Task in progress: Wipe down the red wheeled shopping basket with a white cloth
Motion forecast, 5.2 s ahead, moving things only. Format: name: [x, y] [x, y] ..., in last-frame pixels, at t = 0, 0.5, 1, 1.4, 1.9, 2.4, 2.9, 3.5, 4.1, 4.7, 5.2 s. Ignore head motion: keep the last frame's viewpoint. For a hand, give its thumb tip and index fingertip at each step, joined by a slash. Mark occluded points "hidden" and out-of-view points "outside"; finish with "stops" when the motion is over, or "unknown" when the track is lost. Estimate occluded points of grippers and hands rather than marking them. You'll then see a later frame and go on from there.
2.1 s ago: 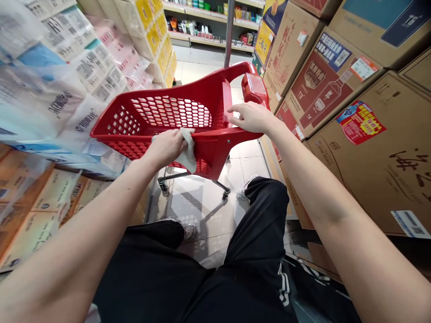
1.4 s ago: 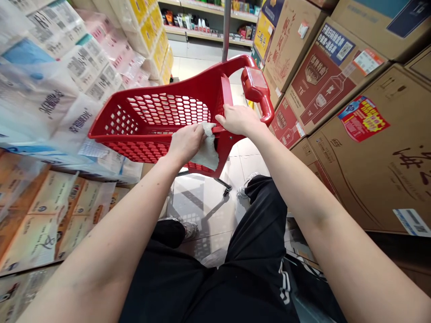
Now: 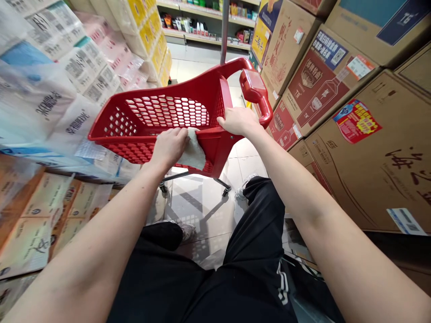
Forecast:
red wheeled shopping basket: [186, 123] [188, 122] [191, 126] [192, 125] [192, 124] [191, 124] [192, 124] [190, 124] [192, 122] [195, 124] [197, 125]
white cloth: [193, 151] [172, 152] [196, 160] [208, 154] [168, 160] [200, 155] [177, 160] [208, 152] [212, 150] [185, 163] [196, 162]
left hand: [187, 139]/[186, 138] [164, 142]/[163, 141] [195, 146]/[194, 145] [206, 143]/[206, 142] [161, 152]/[162, 150] [198, 143]/[195, 142] [176, 149]/[173, 150] [209, 140]/[205, 139] [215, 138]/[210, 137] [185, 152]/[181, 152] [202, 150]/[195, 149]
right hand: [218, 118]/[226, 119] [225, 117]/[230, 116] [239, 120]/[243, 116] [239, 118]/[244, 117] [237, 117]/[243, 116] [239, 117]/[243, 115] [237, 117]/[243, 115] [235, 117]/[242, 115] [218, 117]/[230, 116] [226, 119]/[234, 119] [233, 121]/[238, 120]

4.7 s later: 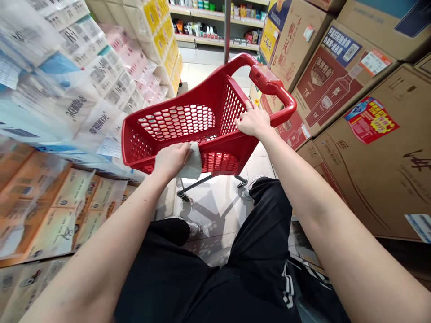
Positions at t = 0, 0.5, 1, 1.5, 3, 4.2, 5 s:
white cloth: [192, 161] [203, 160] [213, 156] [185, 171] [196, 169] [204, 164] [203, 166]
left hand: [192, 151]/[189, 151] [208, 149]/[202, 148] [215, 146]/[216, 138] [180, 161]/[184, 152] [201, 158]/[192, 157] [204, 152]/[197, 152] [196, 158]/[200, 151]
right hand: [232, 118]/[240, 118] [238, 120]/[244, 120] [242, 120]/[246, 121] [241, 120]/[247, 121] [246, 120]/[248, 121] unknown

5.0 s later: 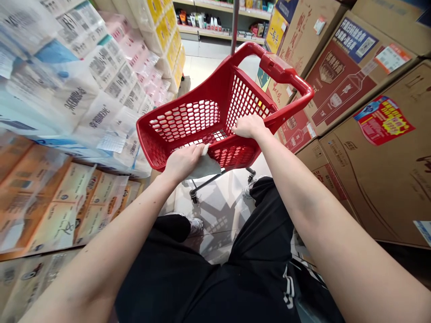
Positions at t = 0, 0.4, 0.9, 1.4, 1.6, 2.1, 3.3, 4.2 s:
white cloth: [205, 164] [178, 173] [188, 170] [205, 164] [199, 166] [186, 171] [204, 164] [198, 169]
left hand: [198, 155]/[202, 148] [169, 166]/[173, 157] [183, 160]/[176, 159] [201, 152]/[199, 151] [192, 156]/[192, 155] [176, 164]/[176, 161] [201, 146]/[195, 158] [204, 154]/[197, 157]
right hand: [233, 127]/[238, 128] [232, 126]/[237, 128] [232, 126]/[237, 128] [233, 126]/[238, 127] [231, 126]/[238, 128] [231, 128]/[237, 129] [234, 128]/[239, 130] [224, 134]/[230, 135]

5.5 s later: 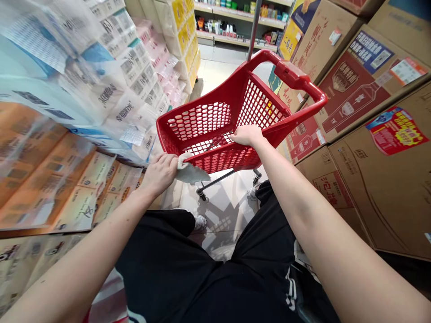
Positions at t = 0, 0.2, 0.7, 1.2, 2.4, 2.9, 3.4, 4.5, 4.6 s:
red wheeled shopping basket: [226, 122] [225, 122] [226, 120] [226, 122] [234, 119] [234, 117] [236, 115] [233, 120] [232, 120]
white cloth: [190, 171] [188, 173] [207, 163] [196, 170] [222, 166] [220, 168] [218, 166] [225, 163] [222, 164]
left hand: [178, 165]/[183, 164] [176, 165]/[183, 162] [198, 157]/[202, 152] [186, 162]/[189, 160] [220, 151]/[214, 159] [214, 164]/[220, 153] [215, 158]/[217, 153] [224, 148]/[219, 157] [219, 152]/[213, 161]
right hand: [231, 135]/[237, 137] [230, 135]/[236, 137] [230, 134]/[237, 136] [231, 134]/[238, 136] [229, 138]/[235, 140] [231, 137]/[236, 139] [240, 130]/[247, 133] [241, 133]/[247, 137] [241, 133]/[247, 138]

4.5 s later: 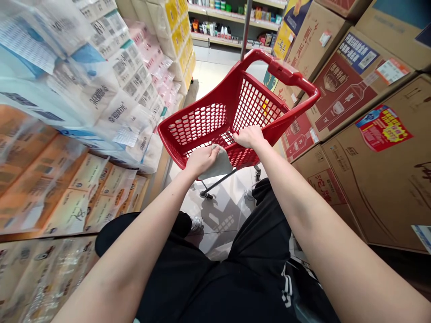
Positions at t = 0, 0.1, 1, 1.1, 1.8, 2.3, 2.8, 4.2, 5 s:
white cloth: [219, 162] [216, 164] [216, 162] [213, 162] [213, 163] [210, 161] [211, 160] [214, 162] [197, 176]
left hand: [218, 148]/[213, 157] [213, 152]/[207, 161] [212, 151]/[208, 161] [207, 154]/[205, 163] [210, 151]/[204, 159] [203, 149]/[204, 152] [212, 147]/[207, 157] [216, 152]/[214, 157] [195, 170]/[197, 165]

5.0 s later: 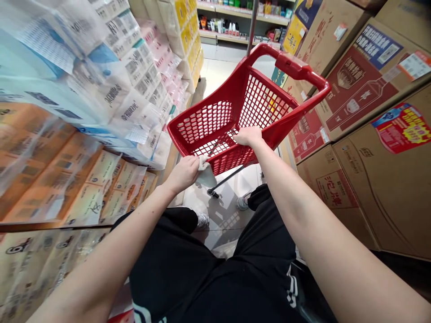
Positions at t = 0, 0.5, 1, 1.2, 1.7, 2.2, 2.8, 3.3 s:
white cloth: [205, 173] [211, 170] [217, 162] [208, 168] [216, 171] [227, 170] [210, 170] [220, 175]
left hand: [203, 167]/[205, 163] [205, 163]/[205, 162] [211, 165]/[218, 161] [207, 166]/[213, 161] [212, 165]/[214, 164] [222, 172]/[227, 164] [206, 163]/[212, 162] [218, 170]/[220, 164]
right hand: [235, 135]/[240, 137] [232, 132]/[238, 135] [225, 138]/[232, 139] [223, 138]/[229, 139] [224, 140]/[229, 141] [235, 138]/[238, 138] [236, 135]/[239, 137] [229, 138]/[234, 140]

